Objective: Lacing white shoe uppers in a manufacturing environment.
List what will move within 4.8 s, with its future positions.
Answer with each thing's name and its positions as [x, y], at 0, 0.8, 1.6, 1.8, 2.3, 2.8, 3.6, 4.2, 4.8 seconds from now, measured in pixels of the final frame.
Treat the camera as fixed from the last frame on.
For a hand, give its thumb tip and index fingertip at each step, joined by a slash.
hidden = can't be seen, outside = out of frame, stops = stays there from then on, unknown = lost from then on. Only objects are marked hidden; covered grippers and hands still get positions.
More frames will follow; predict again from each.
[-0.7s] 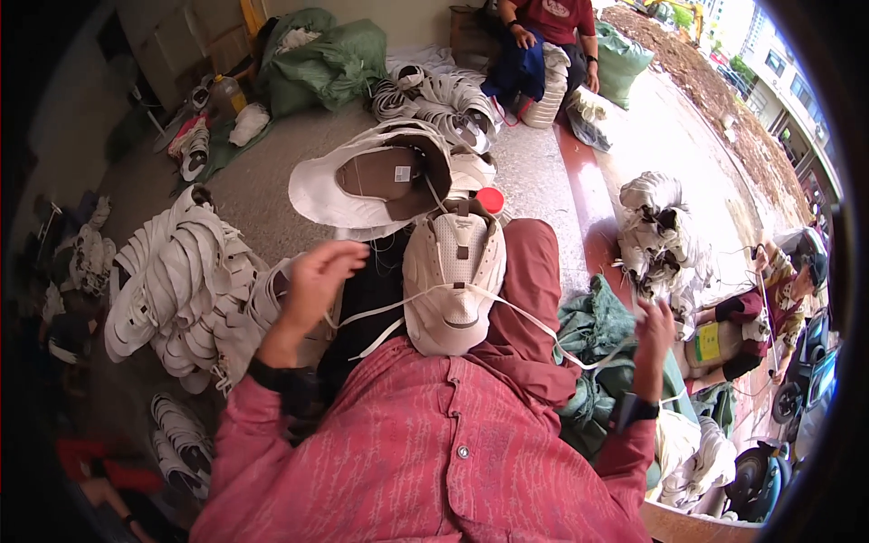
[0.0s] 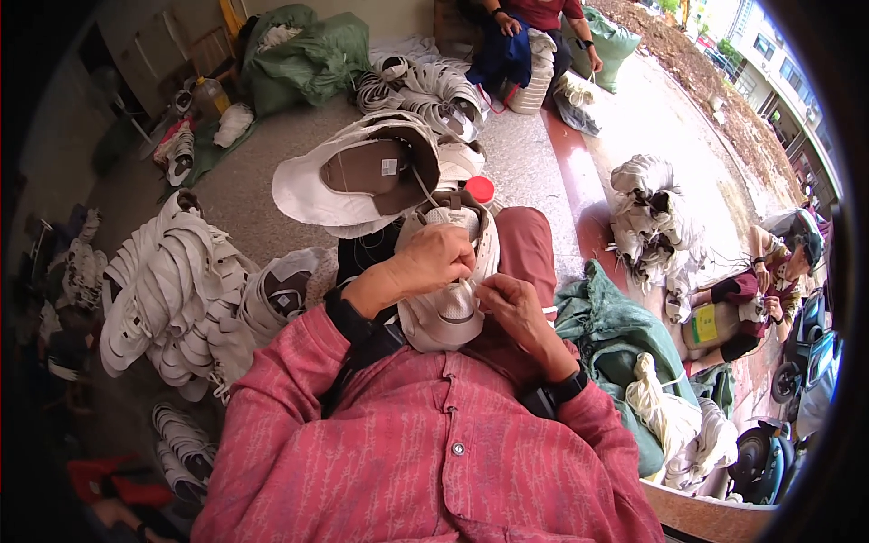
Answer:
white shoelace: [462, 282] [470, 279] [464, 276] [450, 280] [442, 284] [451, 279] [449, 279] [441, 283] [441, 284]
left hand: [467, 270]/[464, 265] [464, 265]/[469, 257] [464, 244]/[462, 240] [423, 222]/[435, 219] [429, 294]/[433, 295] [435, 287]/[430, 287] [441, 287]/[432, 284] [431, 284]/[438, 254] [437, 286]/[431, 268]
right hand: [481, 289]/[477, 294] [486, 284]/[482, 259] [485, 283]/[486, 260] [484, 291]/[480, 265] [464, 279]/[466, 267] [498, 252]/[494, 249] [461, 271]/[457, 266] [454, 275]/[446, 269] [453, 280]/[447, 276]

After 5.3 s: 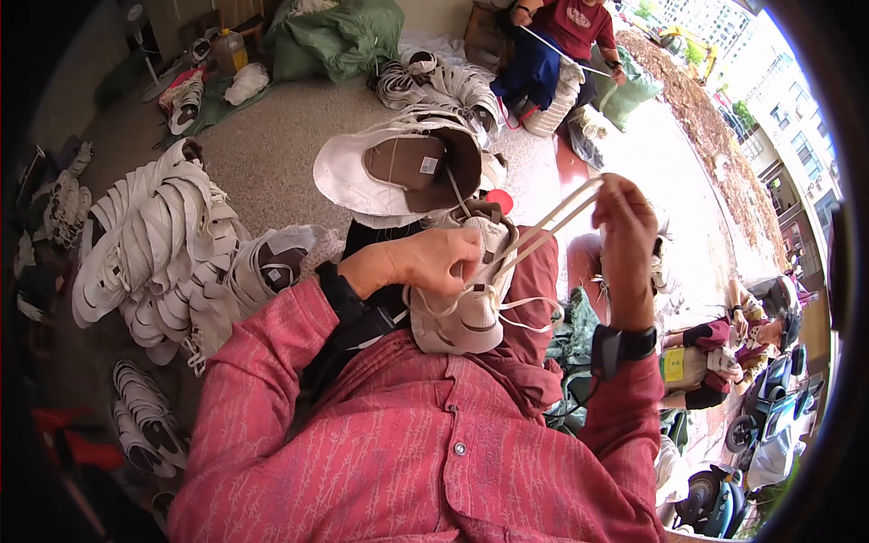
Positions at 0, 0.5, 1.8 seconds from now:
left hand: [459, 285]/[464, 271] [512, 221]/[519, 197] [498, 351]/[504, 330]
right hand: [610, 185]/[602, 180] [526, 213]/[522, 208] [546, 197]/[527, 200]

